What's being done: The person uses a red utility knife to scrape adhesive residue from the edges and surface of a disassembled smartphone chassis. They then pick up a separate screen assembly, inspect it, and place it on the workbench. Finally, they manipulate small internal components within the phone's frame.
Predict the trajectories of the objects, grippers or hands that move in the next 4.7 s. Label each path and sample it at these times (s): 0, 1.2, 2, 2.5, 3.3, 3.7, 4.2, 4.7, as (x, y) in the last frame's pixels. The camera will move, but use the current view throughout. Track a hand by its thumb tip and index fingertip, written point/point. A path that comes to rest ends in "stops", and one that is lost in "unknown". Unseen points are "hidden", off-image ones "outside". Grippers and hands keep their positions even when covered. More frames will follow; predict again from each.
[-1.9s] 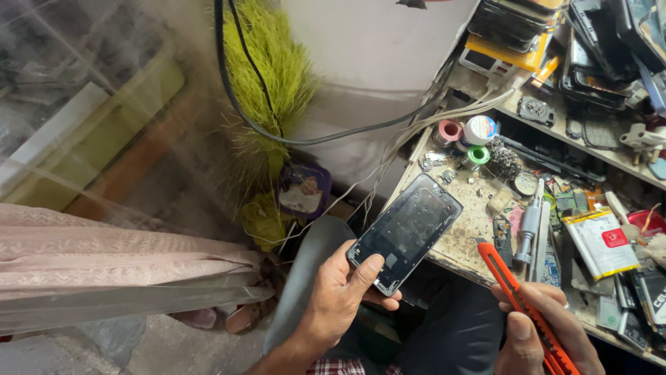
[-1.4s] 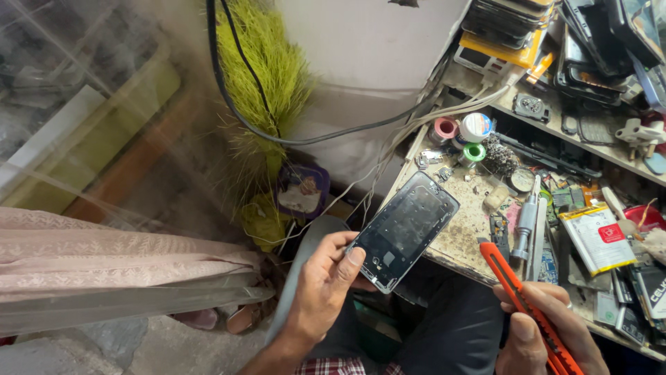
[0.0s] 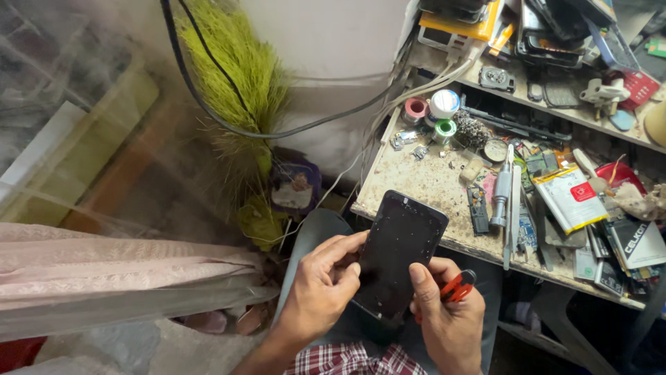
black smartphone chassis: (398, 258) (387, 267) (379, 276) (386, 275) (384, 281) (377, 285) (388, 276) (391, 265)
red utility knife: (453, 290) (445, 288) (434, 304) (441, 298) (438, 307) (430, 305) (442, 290) (445, 286)
left hand: (358, 266)/(370, 237) (370, 209)/(369, 209) (353, 227)/(351, 231) (360, 253)/(359, 237) (357, 263)/(362, 242) (350, 257)/(361, 245) (348, 321)/(356, 263) (359, 269)/(353, 268)
right hand: (415, 272)/(412, 269) (410, 271)/(406, 273) (394, 284)/(399, 285) (402, 280)/(404, 285) (398, 286)/(403, 289) (393, 290)/(395, 290) (414, 270)/(406, 273) (415, 267)/(409, 269)

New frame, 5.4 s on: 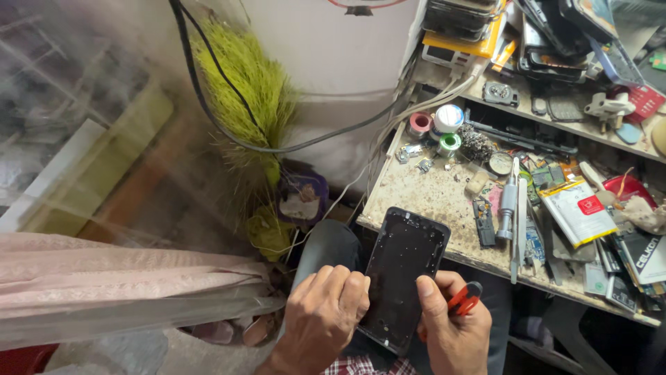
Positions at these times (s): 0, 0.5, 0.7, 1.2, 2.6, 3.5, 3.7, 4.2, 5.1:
black smartphone chassis: (402, 280) (405, 280) (403, 282) (422, 268) (382, 270) (375, 241) (375, 235) (381, 236) (374, 232)
red utility knife: (456, 305) (463, 304) (462, 304) (477, 299) (438, 308) (514, 336) (514, 337) (526, 310) (371, 279)
left hand: (367, 281)/(359, 286) (360, 287)/(364, 283) (364, 288)/(370, 290) (340, 290)/(358, 286) (321, 316)/(332, 277) (332, 263)/(343, 259) (334, 255)/(345, 252) (339, 253)/(353, 251) (323, 252)/(340, 249)
right hand: (424, 281)/(420, 284) (433, 282)/(426, 280) (431, 284)/(424, 282) (450, 274)/(445, 269) (401, 289)/(403, 309) (493, 318)/(465, 311) (497, 319)/(466, 315) (584, 297)/(512, 282) (354, 269)/(354, 249)

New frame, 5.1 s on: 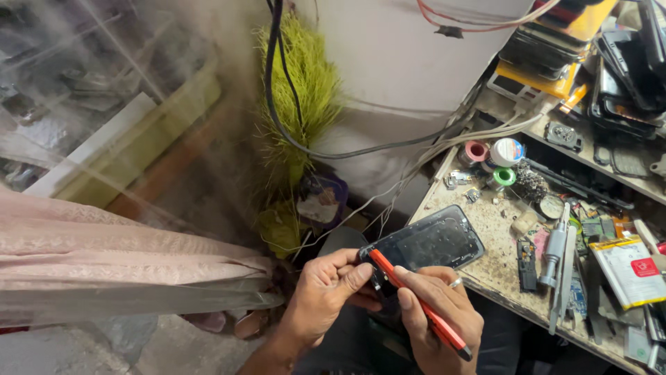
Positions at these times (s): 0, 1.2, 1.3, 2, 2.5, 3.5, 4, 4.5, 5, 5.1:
black smartphone chassis: (421, 253) (422, 252) (422, 252) (422, 256) (420, 256) (417, 252) (414, 252) (411, 254) (433, 277) (433, 277)
red utility knife: (418, 302) (422, 310) (422, 309) (434, 305) (436, 312) (419, 316) (430, 309) (480, 328) (473, 319) (472, 322)
left hand: (367, 265)/(381, 264) (370, 271)/(386, 272) (371, 272)/(385, 272) (374, 275)/(385, 269) (371, 276)/(383, 269) (369, 275)/(381, 267) (364, 273)/(377, 265) (347, 278)/(362, 271) (375, 289)/(366, 263) (375, 282)/(370, 266)
right hand: (401, 288)/(404, 268) (408, 299)/(409, 277) (407, 298)/(409, 278) (420, 291)/(422, 272) (420, 299)/(421, 280) (407, 301)/(407, 281) (417, 303)/(416, 283) (491, 306)/(470, 300) (450, 292)/(452, 309) (448, 295)/(444, 303)

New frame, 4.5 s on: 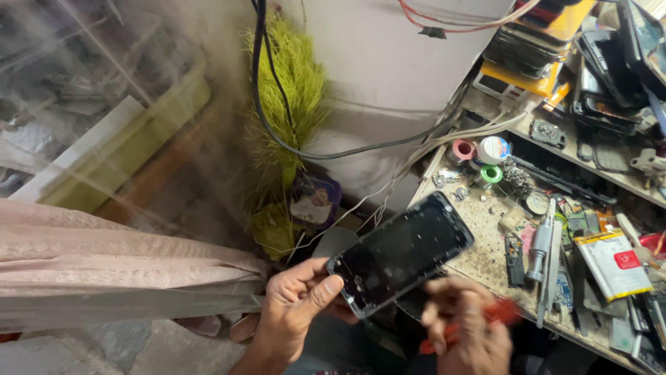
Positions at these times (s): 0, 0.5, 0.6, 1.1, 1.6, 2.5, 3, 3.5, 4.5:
black smartphone chassis: (400, 254) (422, 277) (421, 278) (418, 282) (417, 279) (423, 276) (423, 277) (426, 278) (390, 290)
red utility knife: (468, 327) (461, 319) (461, 322) (459, 320) (461, 317) (467, 317) (461, 326) (463, 325) (436, 329)
left hand: (335, 279)/(351, 272) (363, 290)/(354, 264) (363, 283)/(358, 267) (358, 276)/(351, 274) (320, 267)/(318, 255) (325, 273)/(339, 269) (347, 280)/(352, 280) (347, 280)/(351, 281) (338, 315)/(345, 296)
right hand: (479, 306)/(458, 299) (439, 292)/(440, 309) (437, 295)/(433, 303) (433, 295)/(438, 317) (437, 290)/(438, 306) (440, 292)/(431, 305) (430, 296)/(429, 311) (436, 295)/(430, 299) (411, 304)/(407, 325)

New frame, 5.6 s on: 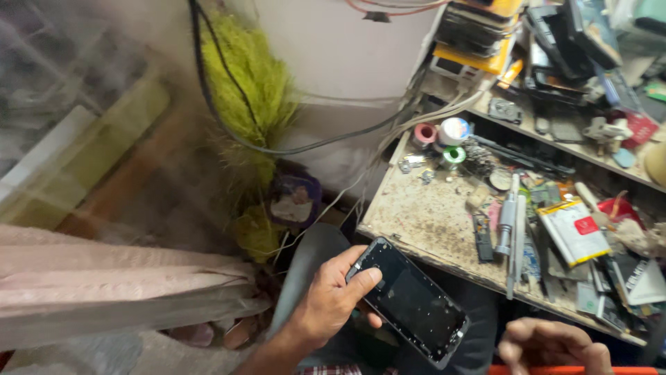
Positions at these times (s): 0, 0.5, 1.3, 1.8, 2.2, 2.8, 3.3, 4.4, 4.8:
red utility knife: (541, 371) (465, 301) (440, 301) (434, 307) (423, 311) (465, 308) (417, 313) stops
left hand: (378, 271)/(391, 261) (394, 273)/(406, 258) (395, 272)/(405, 263) (394, 272)/(404, 265) (388, 275)/(398, 260) (386, 280)/(397, 258) (388, 285)/(399, 258) stops
right hand: (605, 342)/(547, 319) (446, 289)/(444, 261) (418, 284)/(419, 257) (412, 290)/(411, 262) (401, 293)/(395, 270) (459, 301)/(452, 273) (412, 313)/(409, 286) (417, 302)/(416, 277) (414, 302)/(414, 276)

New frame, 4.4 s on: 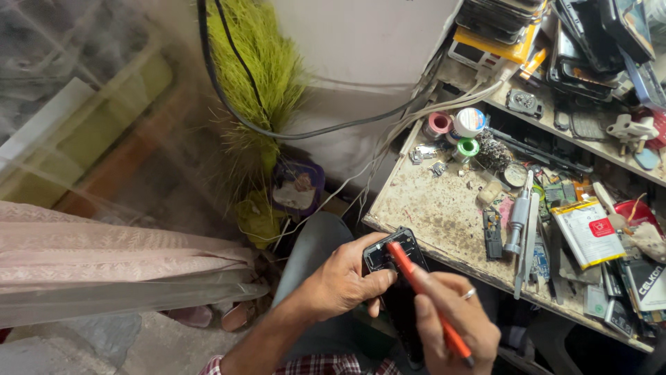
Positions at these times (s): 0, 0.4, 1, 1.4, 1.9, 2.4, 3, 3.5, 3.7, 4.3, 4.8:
black smartphone chassis: (407, 295) (406, 293) (404, 295) (405, 292) (404, 300) (399, 322) (388, 242) (385, 242) stops
red utility knife: (430, 303) (426, 305) (447, 291) (415, 311) (495, 312) (445, 309) (401, 306) (380, 303) (384, 299) stops
left hand: (395, 276)/(404, 252) (395, 276)/(404, 251) (396, 275)/(406, 251) (389, 282)/(403, 247) (390, 280)/(402, 249) (372, 312)/(385, 271) (357, 263)/(347, 229) (356, 262)/(342, 229) stops
right hand: (422, 296)/(423, 270) (420, 295)/(421, 269) (440, 284)/(443, 260) (404, 304)/(400, 278) (501, 307)/(491, 281) (420, 300)/(427, 270) (396, 300)/(395, 275) (373, 299)/(371, 274) (379, 294)/(376, 270) (383, 292)/(380, 268) (387, 293)/(383, 271)

